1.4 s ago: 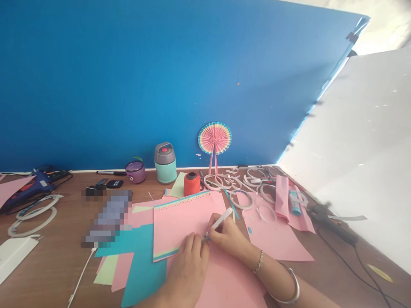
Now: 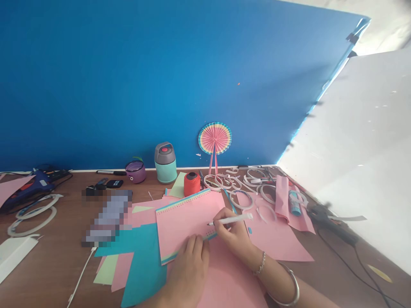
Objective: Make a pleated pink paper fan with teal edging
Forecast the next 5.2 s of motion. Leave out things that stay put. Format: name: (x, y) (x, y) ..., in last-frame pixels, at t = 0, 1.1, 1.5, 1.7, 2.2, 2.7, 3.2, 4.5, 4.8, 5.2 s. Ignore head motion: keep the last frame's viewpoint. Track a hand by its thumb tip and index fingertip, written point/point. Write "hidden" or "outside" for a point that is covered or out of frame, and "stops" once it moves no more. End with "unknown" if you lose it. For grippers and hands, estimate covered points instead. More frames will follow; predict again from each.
white marker pen: (230, 220) (227, 218) (222, 220) (220, 220) (219, 221) (223, 220) (220, 221) (221, 219) (221, 219) (228, 215)
left hand: (197, 255)/(204, 244) (197, 256)/(204, 243) (196, 257)/(204, 246) (195, 258)/(201, 253) (195, 258)/(202, 254) (198, 258)/(205, 245) (194, 258)/(202, 256) (196, 259)/(205, 246) stops

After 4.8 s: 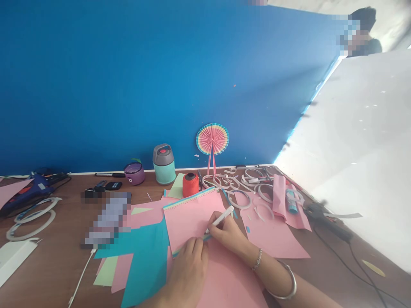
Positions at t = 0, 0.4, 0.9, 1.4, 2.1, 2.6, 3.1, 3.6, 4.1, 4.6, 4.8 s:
white marker pen: (220, 219) (226, 215) (223, 219) (222, 218) (220, 220) (221, 219) (221, 220) (231, 216) (218, 221) (218, 222) (225, 217)
right hand: (212, 229)/(212, 230) (214, 221)/(216, 224) (210, 222)/(210, 223) (211, 225)/(211, 225) (209, 225)/(213, 226) (210, 225)/(213, 225) (211, 226)/(214, 228) (216, 214)/(220, 221) (207, 227)/(211, 228) (209, 230)/(213, 230) (212, 219)/(217, 223)

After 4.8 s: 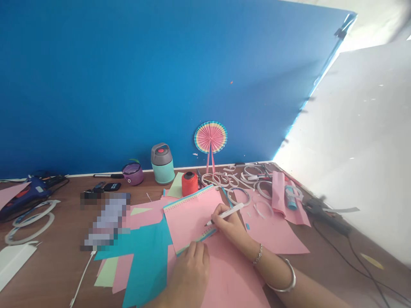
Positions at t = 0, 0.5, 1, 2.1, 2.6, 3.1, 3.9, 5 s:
white marker pen: (225, 215) (218, 219) (218, 221) (217, 222) (216, 222) (241, 208) (219, 226) (220, 224)
left hand: (198, 264)/(203, 253) (199, 264)/(204, 258) (199, 263)/(204, 263) (200, 265)/(205, 262) (200, 265)/(205, 263) (202, 266)/(208, 253) (206, 266)/(208, 256) (204, 268)/(209, 256)
right hand: (212, 217)/(216, 221) (207, 224)/(211, 226) (208, 228)/(211, 229) (206, 228)/(211, 229) (205, 229)/(209, 229) (224, 204)/(224, 209) (212, 232)/(212, 231) (211, 230)/(212, 230)

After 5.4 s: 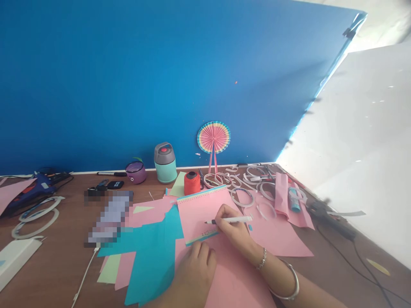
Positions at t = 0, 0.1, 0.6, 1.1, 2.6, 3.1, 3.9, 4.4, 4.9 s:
white marker pen: (229, 220) (224, 224) (220, 227) (224, 221) (222, 227) (220, 227) (220, 228) stops
right hand: (215, 222)/(218, 225) (212, 227)/(215, 229) (212, 233)/(213, 232) (214, 224)/(217, 226) (215, 234)/(217, 232) (212, 234)/(214, 232) (211, 235)/(212, 234) (209, 236)/(210, 235) (209, 238)/(210, 236)

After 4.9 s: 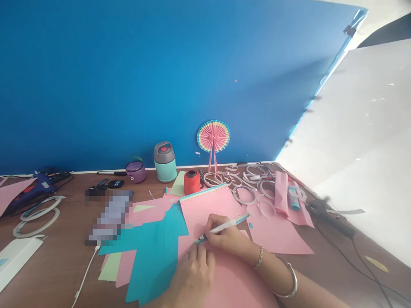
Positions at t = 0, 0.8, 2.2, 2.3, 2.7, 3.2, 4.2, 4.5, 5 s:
white marker pen: (218, 228) (218, 228) (217, 229) (216, 229) (215, 231) (220, 221) (220, 224) (215, 233) (214, 237)
left hand: (203, 264)/(206, 262) (203, 265)/(206, 261) (202, 265)/(209, 258) (202, 265)/(209, 257) (201, 266)/(210, 254) (198, 267)/(210, 254) (192, 236)/(189, 202) (197, 245)/(196, 206) (195, 238)/(196, 206)
right hand: (209, 237)/(210, 235) (210, 233)/(211, 233) (207, 236)/(208, 235) (206, 236)/(207, 236) (207, 238)/(207, 237) (209, 226)/(213, 227) (209, 229)/(208, 228) (202, 244)/(199, 239) (201, 246)/(197, 243)

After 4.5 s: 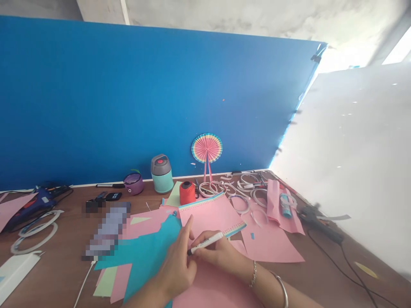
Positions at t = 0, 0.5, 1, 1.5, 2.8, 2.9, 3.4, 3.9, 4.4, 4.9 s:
white marker pen: (207, 243) (206, 247) (235, 210) (223, 203) (232, 218) stops
pink paper sheet with teal edging: (210, 220) (209, 220) (211, 225) (181, 208) (197, 240) (198, 244) (195, 235) (192, 227) stops
left hand: (191, 256)/(190, 217) (189, 249)/(190, 217) (185, 230)/(190, 225) (159, 224)/(158, 208) (183, 203)/(182, 183) (189, 198)/(184, 178) (186, 190)/(179, 174) (177, 259)/(184, 249) (176, 254)/(176, 262) (175, 257)/(174, 263)
right hand: (194, 254)/(192, 249) (194, 256)/(190, 254) (235, 213)/(231, 194) (232, 211)/(225, 207) (223, 259)/(217, 258) (224, 264)/(216, 264) (221, 253)/(216, 252) (222, 248)/(213, 248) (216, 247)/(205, 243) (218, 246)/(211, 249)

